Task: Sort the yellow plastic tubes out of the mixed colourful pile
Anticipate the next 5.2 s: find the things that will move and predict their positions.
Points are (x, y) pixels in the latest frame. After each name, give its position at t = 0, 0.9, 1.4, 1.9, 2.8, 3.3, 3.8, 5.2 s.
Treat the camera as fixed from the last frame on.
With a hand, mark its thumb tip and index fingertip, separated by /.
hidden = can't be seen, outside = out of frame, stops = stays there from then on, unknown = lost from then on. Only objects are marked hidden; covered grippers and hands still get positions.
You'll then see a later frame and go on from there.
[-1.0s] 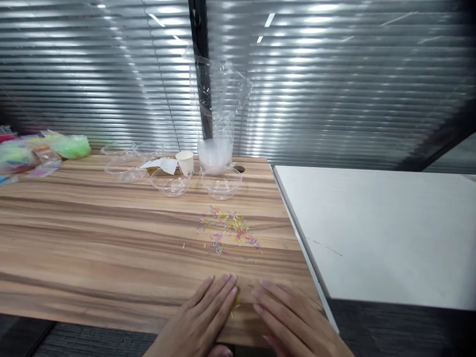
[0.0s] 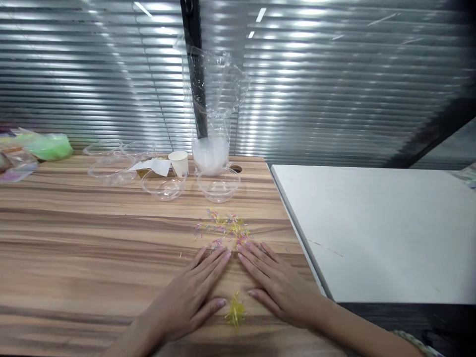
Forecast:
left hand: (223, 300)/(232, 258) (215, 300)/(226, 261) (214, 298)/(223, 260) (215, 308)/(230, 275) (215, 319)/(236, 292) (218, 317)/(234, 276) (211, 297)/(221, 265) (197, 273)/(195, 243)
right hand: (251, 291)/(238, 258) (236, 284)/(223, 257) (235, 281)/(224, 254) (247, 297)/(232, 275) (264, 324)/(242, 295) outside/(252, 314) (282, 316)/(267, 278) (281, 291)/(264, 271)

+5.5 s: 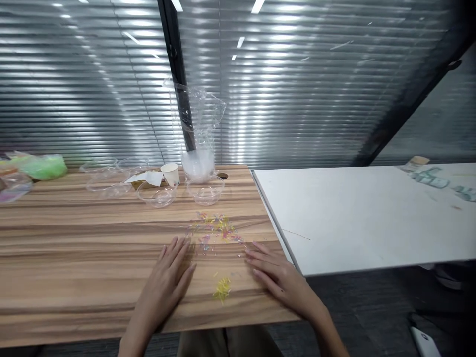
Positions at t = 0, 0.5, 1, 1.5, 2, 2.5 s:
left hand: (190, 266)/(191, 240) (188, 262)/(188, 240) (188, 265)/(189, 241) (189, 266)/(190, 240) (192, 267)/(193, 243) (209, 295)/(223, 266)
right hand: (256, 271)/(243, 259) (254, 272)/(242, 260) (256, 274)/(244, 263) (257, 272)/(245, 263) (256, 305)/(241, 276) (246, 304)/(234, 275)

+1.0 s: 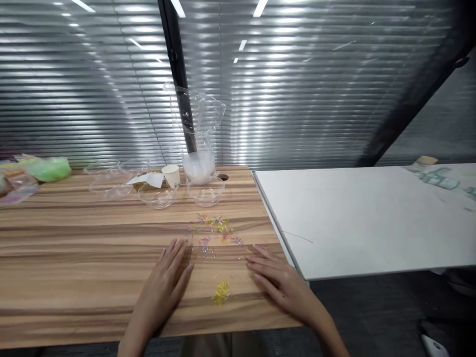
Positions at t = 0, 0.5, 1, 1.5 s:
left hand: (188, 269)/(188, 243) (188, 270)/(189, 243) (191, 270)/(193, 246) (208, 300)/(222, 270)
right hand: (256, 278)/(244, 267) (258, 276)/(245, 267) (256, 311)/(240, 281) (245, 310)/(233, 279)

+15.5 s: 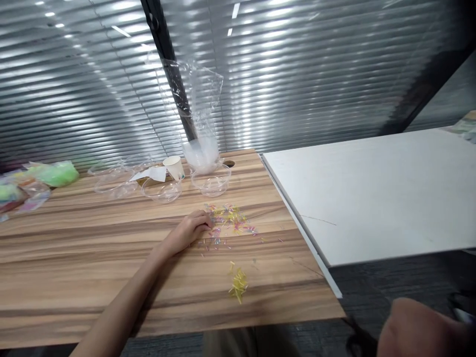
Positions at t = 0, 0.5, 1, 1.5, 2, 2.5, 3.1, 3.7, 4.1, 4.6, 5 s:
small yellow plastic tube: (209, 224) (204, 224) (226, 264) (230, 265) (228, 263) (227, 266) hidden hidden hidden hidden hidden
small yellow plastic tube: hidden (262, 239) (262, 239) (261, 239) (263, 240) (245, 272) (241, 263) (241, 266) (239, 264) hidden hidden
left hand: (209, 223)/(211, 231) (202, 221)/(204, 229) (216, 269)/(224, 276) (223, 265)/(229, 270) (224, 263)/(229, 267) (224, 265)/(224, 272) (225, 266)/(230, 240) (230, 268)/(234, 238) (187, 275)/(179, 245) (196, 302)/(185, 266) (238, 291)/(234, 253)

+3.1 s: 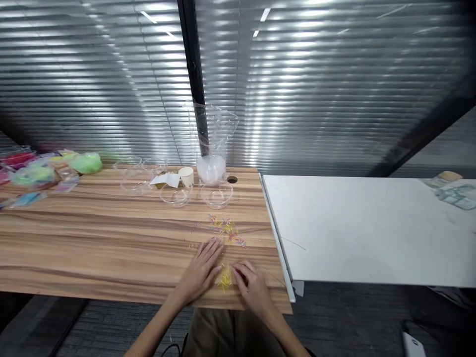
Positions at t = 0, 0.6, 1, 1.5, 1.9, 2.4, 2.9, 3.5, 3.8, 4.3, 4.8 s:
left hand: (219, 266)/(225, 247) (222, 268)/(229, 246) (190, 267)/(187, 245) (195, 287)/(190, 261) (226, 285)/(227, 258) (221, 265)/(223, 242) (227, 265)/(230, 242) (219, 263)/(221, 240) (228, 262)/(230, 240) stops
right hand: (237, 270)/(229, 269) (235, 273)/(228, 273) (239, 273)/(229, 268) (239, 273)/(230, 268) (241, 269)/(231, 263) (235, 261)/(228, 253) (244, 260)/(238, 253) (252, 258)/(243, 250) (250, 255)/(243, 247) (246, 256)/(239, 246) (243, 256)/(236, 245)

